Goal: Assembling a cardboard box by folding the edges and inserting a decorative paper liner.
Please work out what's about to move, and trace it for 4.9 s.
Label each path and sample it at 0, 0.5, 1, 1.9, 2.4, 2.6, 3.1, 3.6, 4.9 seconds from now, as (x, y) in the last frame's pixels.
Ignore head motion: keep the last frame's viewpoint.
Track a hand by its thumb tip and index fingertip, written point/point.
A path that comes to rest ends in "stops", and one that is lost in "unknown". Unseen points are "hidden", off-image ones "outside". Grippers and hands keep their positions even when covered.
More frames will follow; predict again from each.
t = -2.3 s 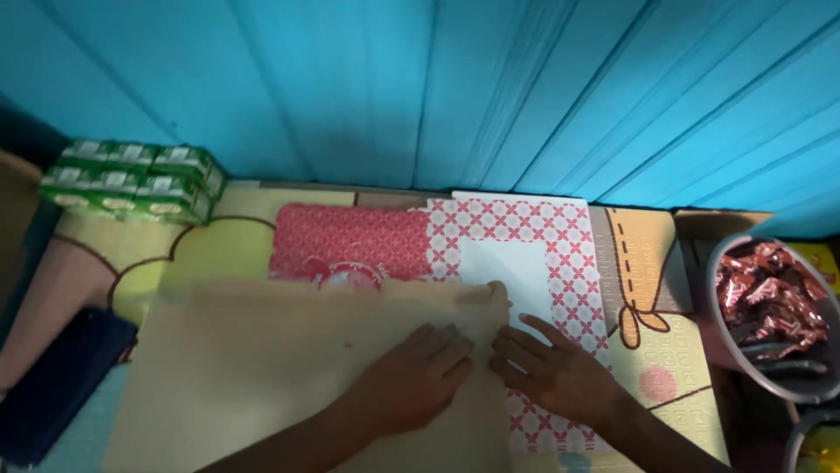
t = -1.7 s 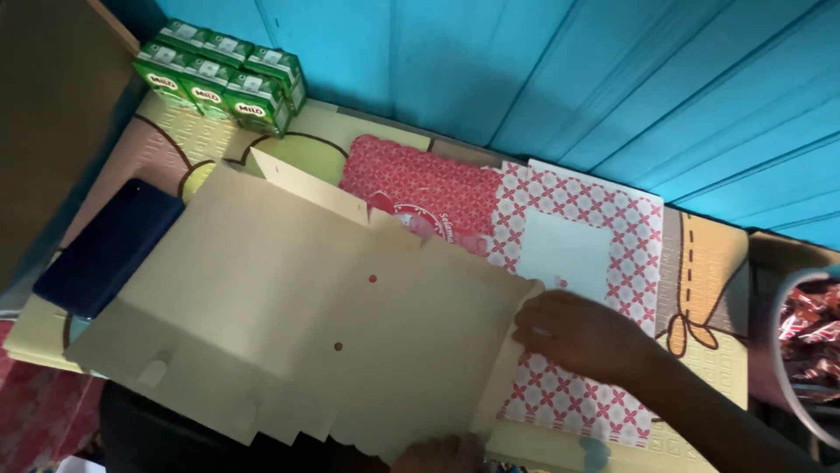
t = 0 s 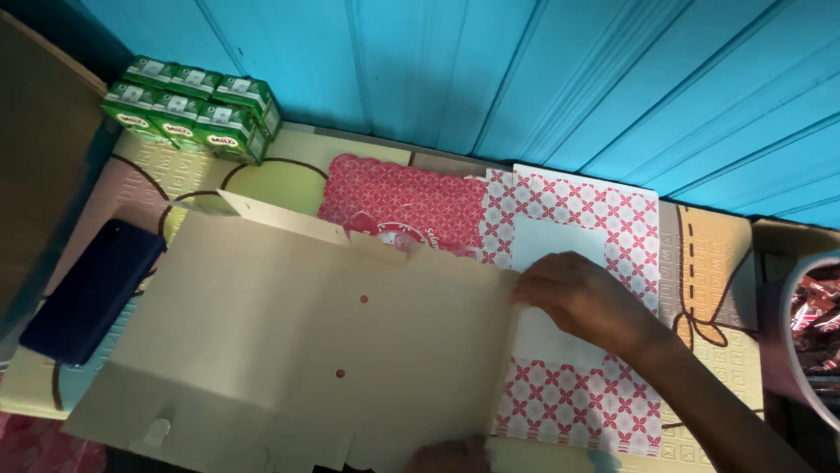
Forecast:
flat cardboard box blank with pink patterned outside: (315, 342) (363, 323) (364, 323) (406, 294) (408, 288) (410, 287) (414, 285) stops
right hand: (528, 296)/(515, 298) (568, 271)/(556, 270) (568, 272)/(548, 241) (579, 274)/(584, 221) (571, 274)/(574, 223) (572, 272)/(573, 224) (593, 272)/(591, 227) (589, 276)/(595, 221) (584, 268)/(588, 220)

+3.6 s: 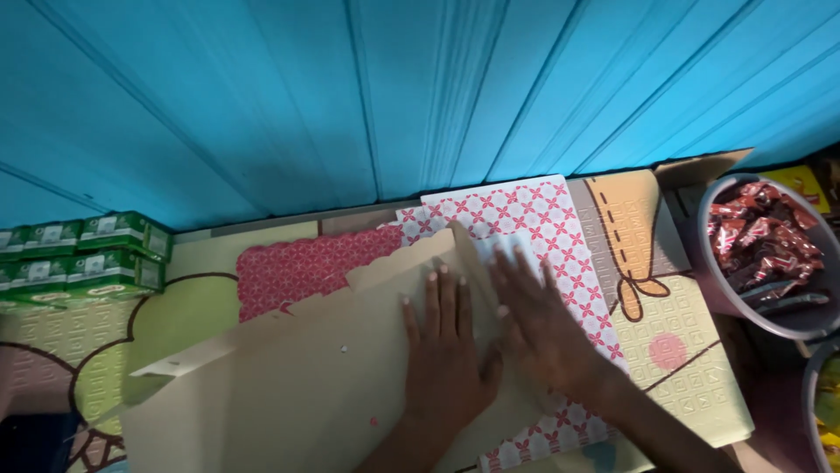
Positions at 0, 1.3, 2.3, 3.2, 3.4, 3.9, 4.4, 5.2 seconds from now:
flat cardboard box blank with pink patterned outside: (335, 385) (335, 385) (333, 378) (376, 380) (382, 377) (387, 365) stops
left hand: (499, 350)/(461, 286) (522, 383)/(478, 309) (530, 405)/(486, 330) (520, 409)/(498, 345) (500, 336)/(494, 278) (500, 318)/(489, 258) stops
right hand: (501, 319)/(489, 265) (493, 314)/(483, 265) (483, 313)/(477, 257) (511, 275)/(505, 248) (520, 274)/(512, 245) (506, 280)/(496, 257) (516, 271)/(504, 255) (523, 297)/(516, 281)

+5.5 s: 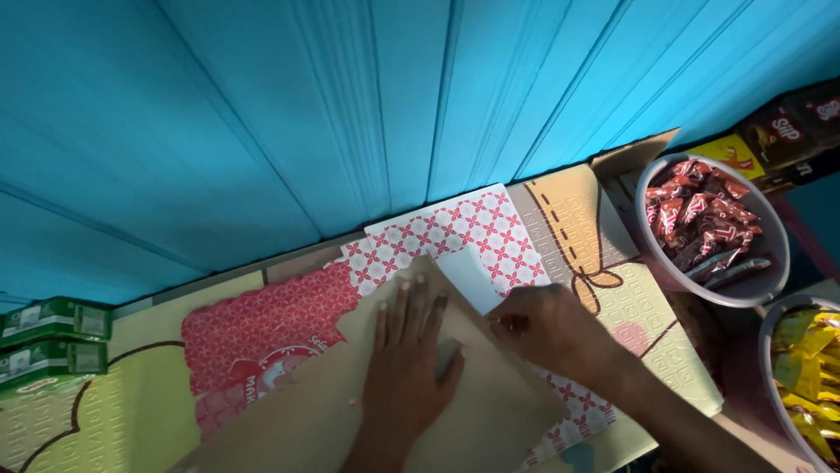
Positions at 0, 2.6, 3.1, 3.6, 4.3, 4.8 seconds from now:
flat cardboard box blank with pink patterned outside: (357, 423) outside (561, 450) (663, 395) (577, 427) (551, 397)
right hand: (503, 332)/(491, 326) outside/(733, 468) unknown

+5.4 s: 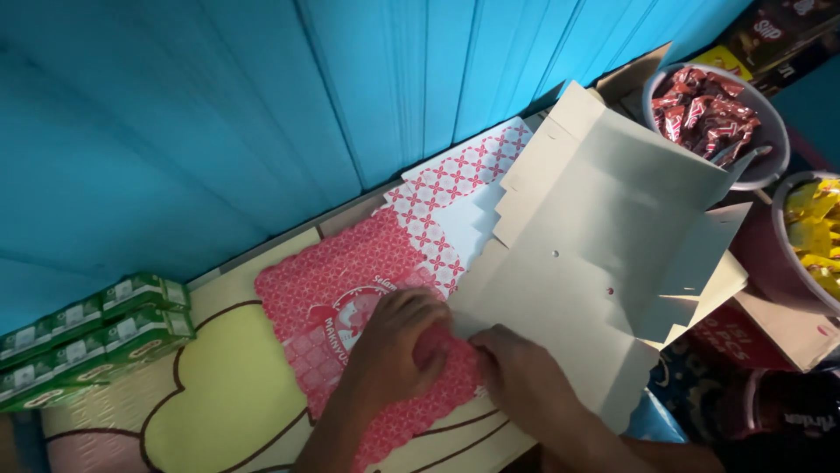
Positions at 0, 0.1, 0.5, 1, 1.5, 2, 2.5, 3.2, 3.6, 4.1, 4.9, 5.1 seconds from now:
flat cardboard box blank with pink patterned outside: (588, 263) (586, 264) (584, 269) (583, 267) (578, 267) (569, 262) (567, 261) (566, 260) (563, 262) (564, 266) (549, 299) (537, 321)
left hand: (444, 353)/(449, 320) (447, 353)/(449, 321) (457, 350)/(445, 320) (447, 336)/(441, 322) (444, 327)/(435, 318) (446, 337)/(430, 301) (441, 335)/(425, 304) (441, 334)/(423, 304) (442, 337)/(421, 308) (439, 341)/(422, 310) (423, 397)/(410, 391) (415, 452)/(411, 440)
right hand: (483, 366)/(475, 351) (487, 362)/(476, 348) (458, 357)/(479, 356) (451, 351)/(474, 340) (460, 368)/(489, 354) (465, 377)/(495, 367) (474, 385)/(501, 376) (488, 401)/(514, 393) (507, 410)/(530, 405) (541, 471)/(554, 444) outside/(558, 472) unknown

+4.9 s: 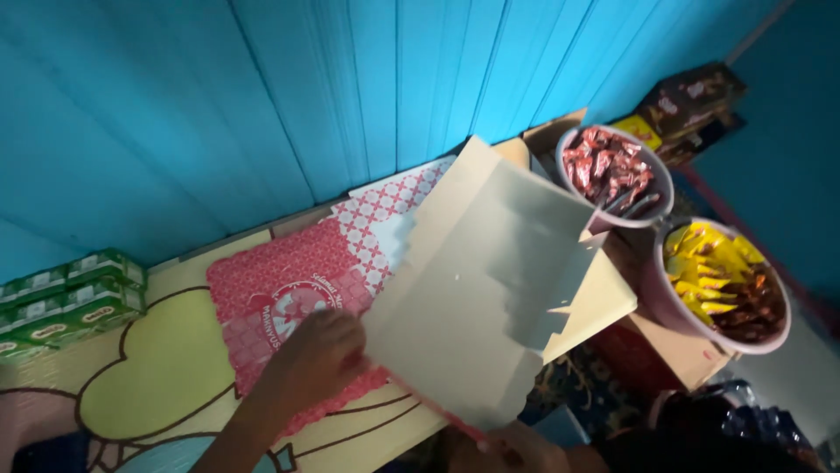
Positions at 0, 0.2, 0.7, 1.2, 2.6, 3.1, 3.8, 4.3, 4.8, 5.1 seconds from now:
flat cardboard box blank with pink patterned outside: (483, 286) (470, 303) (424, 339) (377, 374) (311, 285) (318, 285) (310, 284) (330, 274) stops
left hand: (367, 363)/(356, 356) (358, 413)/(355, 402) unknown

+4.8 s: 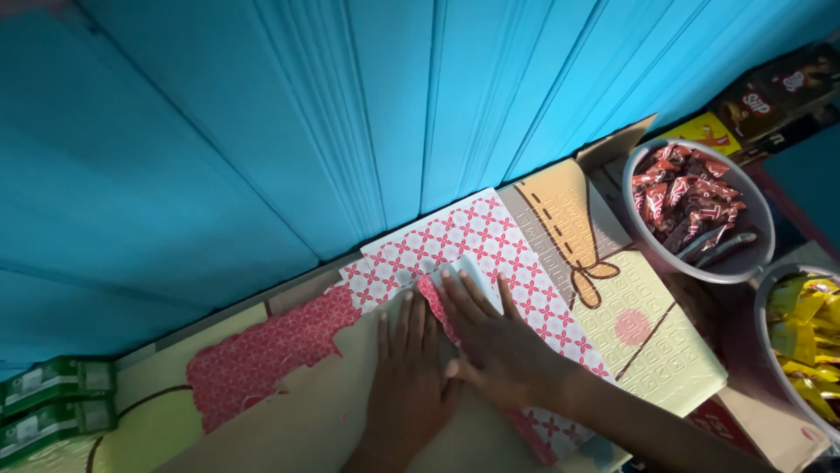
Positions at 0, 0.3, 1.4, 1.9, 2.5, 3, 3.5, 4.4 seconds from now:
flat cardboard box blank with pink patterned outside: (335, 417) (338, 416) (333, 420) (334, 420) (334, 424) (332, 428) (330, 430) (325, 434)
left hand: (460, 366)/(431, 310) (453, 375)/(429, 311) (456, 360)/(427, 313) (455, 360)/(427, 315) (456, 357)/(424, 313) (455, 357)/(419, 311) (450, 355)/(417, 312) (445, 353)/(413, 309)
right hand: (442, 369)/(440, 290) (441, 383)/(439, 299) (455, 412)/(453, 326) (460, 424)/(459, 332) (466, 439)/(466, 339) (471, 454)/(469, 349) (479, 470)/(473, 357) (501, 452)/(479, 368)

